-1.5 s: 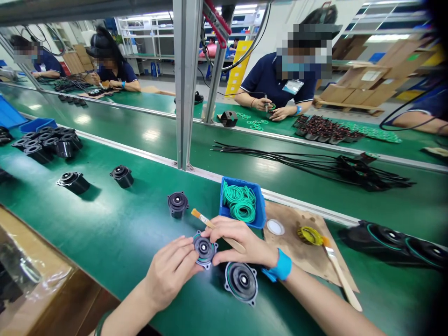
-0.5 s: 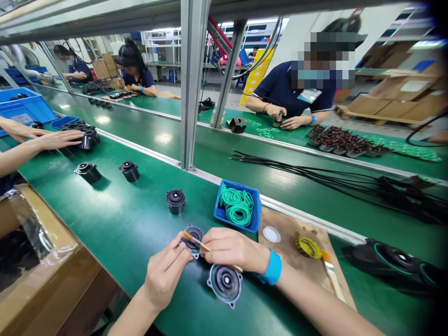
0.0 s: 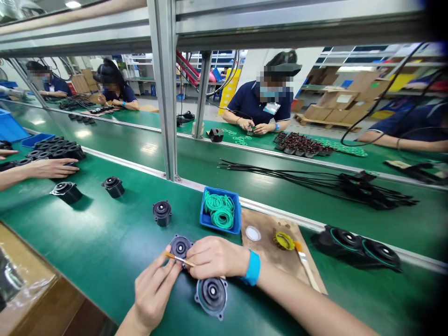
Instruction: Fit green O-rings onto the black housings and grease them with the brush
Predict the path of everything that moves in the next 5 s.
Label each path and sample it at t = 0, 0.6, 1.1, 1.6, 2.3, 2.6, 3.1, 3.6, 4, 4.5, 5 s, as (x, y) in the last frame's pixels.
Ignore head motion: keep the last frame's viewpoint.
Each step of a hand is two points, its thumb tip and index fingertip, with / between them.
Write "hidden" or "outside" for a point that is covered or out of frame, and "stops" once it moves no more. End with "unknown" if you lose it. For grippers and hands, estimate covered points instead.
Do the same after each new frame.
black housing with corner tabs: (162, 212) (162, 212) (168, 221) (167, 219) (171, 218) (172, 217) (176, 218) (176, 218) (175, 218) (184, 229) (184, 229)
green rubber O-ring: hidden hidden (177, 211) (167, 218) (170, 217) (172, 216) (175, 216) (176, 216) (175, 217) (184, 227) (184, 227)
small wooden brush with orange bristles: (190, 264) (236, 197) (198, 198) (181, 207) (185, 208) (186, 207) (194, 215) (191, 229) (243, 208) (299, 227) (305, 231)
left hand: (171, 272)/(179, 264) (163, 217)/(160, 195) (167, 229)/(163, 206) (164, 229)/(163, 221) (165, 227)/(168, 221) (170, 229)/(168, 221) (171, 226)/(173, 223) (168, 226)/(176, 228) (173, 227)/(172, 213) (169, 236)/(177, 222) (212, 314)/(229, 283)
right hand: (190, 274)/(194, 276) (223, 199)/(228, 204) (185, 200)/(190, 203) (170, 224)/(178, 219) (172, 231)/(179, 218) (172, 230)/(178, 215) (184, 221)/(183, 222) (185, 231)/(182, 235) (232, 215)/(225, 214) (295, 218)/(284, 234) (302, 225)/(291, 234)

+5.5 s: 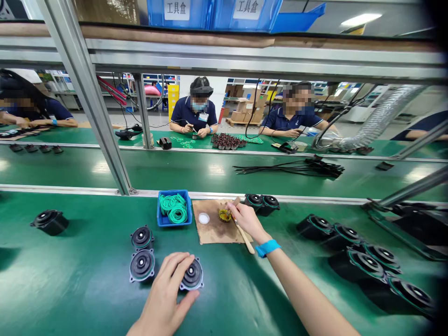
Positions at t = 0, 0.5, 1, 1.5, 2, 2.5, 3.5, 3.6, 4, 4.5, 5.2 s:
black housing with green seal: (190, 273) (191, 273) (191, 273) (191, 273) (192, 272) (188, 276) (192, 278) (193, 280) (195, 285) (193, 284) (197, 277)
small wooden brush with orange bristles: (232, 205) (243, 205) (223, 249) (225, 265) (208, 277) (190, 268) (223, 270) (211, 266) (194, 265) (206, 249) (226, 268)
left hand: (192, 286)/(195, 258) (188, 287)/(189, 255) (185, 291)/(186, 254) (186, 293)/(183, 253) (187, 296)/(178, 252) (187, 294)/(175, 254) (187, 293)/(175, 259) (187, 294)/(178, 261) (186, 296)/(180, 263) (184, 297)/(177, 265) (193, 298)/(180, 251)
right hand: (228, 202)/(227, 212) (238, 200)/(235, 209) (220, 245)/(214, 257) (219, 263)/(221, 288) (200, 275)/(209, 300) (181, 265)/(188, 286) (212, 264)/(210, 283) (205, 265)/(207, 290) (189, 263)/(200, 287) (201, 245)/(206, 265) (211, 307)/(216, 258)

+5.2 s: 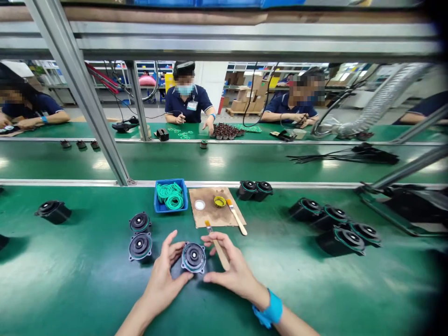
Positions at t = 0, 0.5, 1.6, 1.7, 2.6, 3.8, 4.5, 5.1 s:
black housing with green seal: (193, 258) (203, 266) (269, 203) stops
black housing with green seal: (141, 246) (141, 246) (141, 246) (143, 247) (165, 257) (168, 261) stops
small wooden brush with orange bristles: (218, 246) (230, 258) (299, 208) (285, 221) (190, 236) hidden (183, 265) (183, 261)
left hand: (188, 273)/(177, 234) (197, 283)/(191, 239) (144, 259)/(121, 237) (148, 257)/(129, 239) (168, 270)/(158, 247) (171, 274)/(161, 253) stops
right hand: (203, 279)/(209, 239) (212, 298)/(222, 247) (268, 207)/(285, 199) (268, 212)/(269, 208) (182, 232)/(184, 250) (142, 248)/(149, 260) (170, 268)/(164, 274) (185, 266)/(178, 274)

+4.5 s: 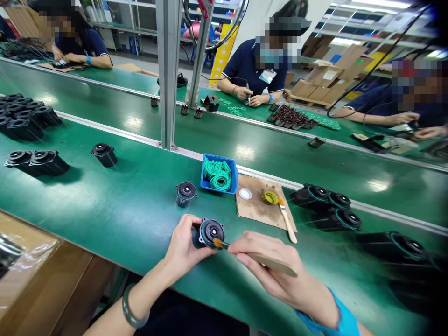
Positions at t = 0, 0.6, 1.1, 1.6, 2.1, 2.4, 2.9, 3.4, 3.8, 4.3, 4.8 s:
black housing with green seal: (209, 233) (209, 233) (213, 242) (312, 282) (340, 277) (333, 226) (324, 209) stops
black housing with corner tabs: (186, 193) (186, 193) (186, 193) (186, 193) (186, 193) (186, 193) (186, 193) (186, 193) (186, 193) (206, 214) (223, 234)
green rubber O-ring: (186, 190) (186, 190) (186, 190) (186, 190) (186, 190) (186, 190) (186, 190) (186, 190) (186, 190) (205, 212) (222, 233)
small wooden brush with orange bristles: (253, 256) (240, 246) (280, 246) outside (379, 281) (382, 226) (386, 203) (262, 199) (258, 203) stops
wider wooden brush with orange bristles: (287, 220) (287, 220) (287, 220) (287, 220) (287, 220) (287, 220) (287, 220) (287, 220) (284, 207) (377, 226) (283, 228)
left hand: (213, 249)/(204, 227) (212, 249)/(204, 225) (211, 250)/(213, 228) (306, 300)/(328, 273) (289, 253)/(318, 230) (255, 234)/(269, 210) (233, 233)/(250, 225) (242, 236)/(251, 222) (203, 202)/(199, 177) (209, 226)/(205, 197) (218, 249)/(223, 221)
right hand: (237, 253)/(227, 256) (246, 254)/(234, 258) (273, 243)/(261, 239) (389, 327)/(390, 306) (330, 281)/(395, 263) (324, 221)/(385, 214) (328, 199)/(364, 191) (262, 206)/(259, 197) (289, 214)/(290, 218) (382, 217)/(356, 204) (280, 225)/(270, 228)

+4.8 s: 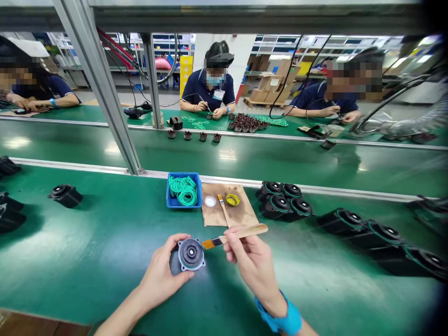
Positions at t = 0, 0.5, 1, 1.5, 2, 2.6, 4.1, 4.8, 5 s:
black housing with corner tabs: (190, 255) (190, 255) (190, 256) (183, 256) (191, 256) (189, 256) (202, 251) (198, 249) (198, 249)
green rubber O-ring: (191, 254) (192, 254) (193, 255) (193, 255) (194, 255) (192, 255) (205, 252) (200, 250) (199, 249)
wider wooden brush with orange bristles: (234, 236) (227, 257) (222, 266) (191, 253) (256, 201) (244, 190) (233, 229) (243, 235) (246, 246)
left hand: (188, 273)/(189, 240) (191, 272)/(190, 243) (194, 273)/(190, 244) (194, 270)/(190, 245) (192, 273)/(190, 244) (189, 271)/(188, 244) (195, 256)/(198, 241) (199, 261)/(192, 238) (200, 262)/(191, 237)
right hand: (228, 234)/(225, 238) (218, 251)/(214, 257) (210, 262)/(210, 270) (180, 253)/(188, 267) (245, 196)/(243, 202) (239, 187)/(241, 195) (226, 223)/(226, 232) (235, 230)/(233, 241) (235, 239)/(230, 244)

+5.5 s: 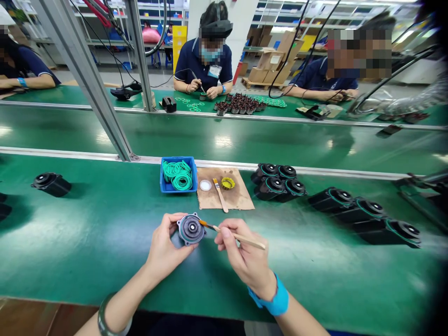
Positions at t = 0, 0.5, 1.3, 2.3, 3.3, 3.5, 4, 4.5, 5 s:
black housing with corner tabs: (190, 230) (192, 230) (192, 230) (182, 234) (210, 247) (234, 254) (276, 260) (281, 242) (309, 216)
green rubber O-ring: (191, 229) (193, 229) (193, 230) hidden (210, 247) (234, 254) (278, 261) (283, 240) (313, 215)
wider wooden brush with orange bristles: (232, 235) (232, 227) (226, 237) (184, 226) (319, 240) (302, 259) (339, 282) (383, 296) (414, 268)
left hand: (195, 242)/(185, 221) (196, 245)/(187, 223) (197, 246)/(187, 223) (196, 243)/(186, 225) (215, 263)/(203, 233) (239, 276)/(229, 239) (271, 271)/(276, 233) (278, 253)/(273, 211) (303, 224)/(297, 200)
right hand: (223, 229)/(218, 231) (222, 222)/(219, 238) (215, 233)/(219, 248) (170, 226)/(181, 237) (314, 249)/(292, 239) (278, 289)/(280, 261) (301, 302)/(321, 286) (331, 283)/(356, 293) (367, 256)/(378, 248)

